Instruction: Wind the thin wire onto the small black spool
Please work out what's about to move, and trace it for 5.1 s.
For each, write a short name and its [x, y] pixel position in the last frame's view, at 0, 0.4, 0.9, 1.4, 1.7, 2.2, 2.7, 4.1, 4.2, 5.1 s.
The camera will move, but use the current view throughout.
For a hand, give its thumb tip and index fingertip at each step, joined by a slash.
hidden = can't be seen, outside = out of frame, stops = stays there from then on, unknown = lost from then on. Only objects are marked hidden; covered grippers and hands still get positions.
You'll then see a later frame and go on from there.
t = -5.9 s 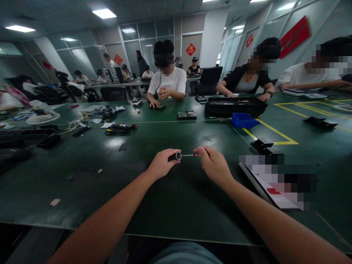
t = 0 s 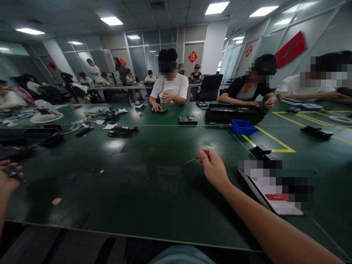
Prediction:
small black cylindrical motor: hidden hidden [48, 153] [168, 152] [182, 161] [177, 160] [177, 159] [177, 160] [177, 160] [178, 163]
small round end cap: hidden hidden hidden [169, 151] [184, 161] [180, 160] [180, 159] [180, 159] [180, 159] [183, 163]

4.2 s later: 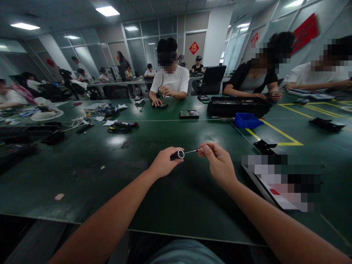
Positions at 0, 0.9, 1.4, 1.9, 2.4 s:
small black cylindrical motor: [178, 155] [179, 158] [178, 156] [177, 158] [179, 165]
small round end cap: [181, 154] [184, 158] [185, 163] [185, 163] hidden
left hand: [182, 160]/[185, 151] [183, 164]/[187, 152] [181, 161]/[183, 153] [184, 160]/[185, 155] [183, 167]/[183, 166]

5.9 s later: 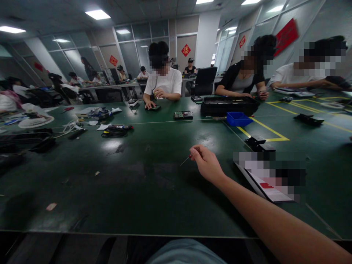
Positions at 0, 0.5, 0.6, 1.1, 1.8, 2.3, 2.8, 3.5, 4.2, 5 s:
red-handled screwdriver: [190, 156] [190, 156] [191, 156] [193, 157] [196, 149] [195, 150] [193, 152] [193, 154] [196, 149] [196, 149]
small black cylindrical motor: hidden [55, 148] [80, 144] [176, 153] [175, 155] stops
right hand: [191, 149]/[189, 153] [191, 149]/[189, 153] [191, 149]/[189, 153] [191, 149]/[192, 156] [202, 144]/[198, 145] [202, 143]/[198, 145] [196, 146]/[200, 155] [195, 151]/[192, 151] [201, 142]/[198, 145] [200, 144]/[198, 146]

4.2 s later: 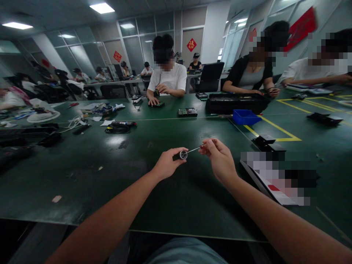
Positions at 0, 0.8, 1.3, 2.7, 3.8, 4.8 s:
right hand: [206, 139]/[203, 143] [205, 142]/[203, 144] [200, 146]/[200, 146] [204, 142]/[201, 145] [205, 141]/[202, 146] [203, 144]/[197, 150]

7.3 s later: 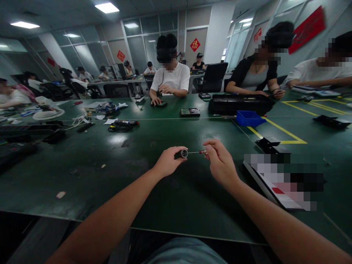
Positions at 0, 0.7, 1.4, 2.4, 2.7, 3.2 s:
right hand: [206, 146]/[202, 146] [210, 138]/[208, 145] [205, 144]/[203, 148] [205, 144]/[203, 144] [209, 139]/[206, 145] [209, 141]/[205, 144]

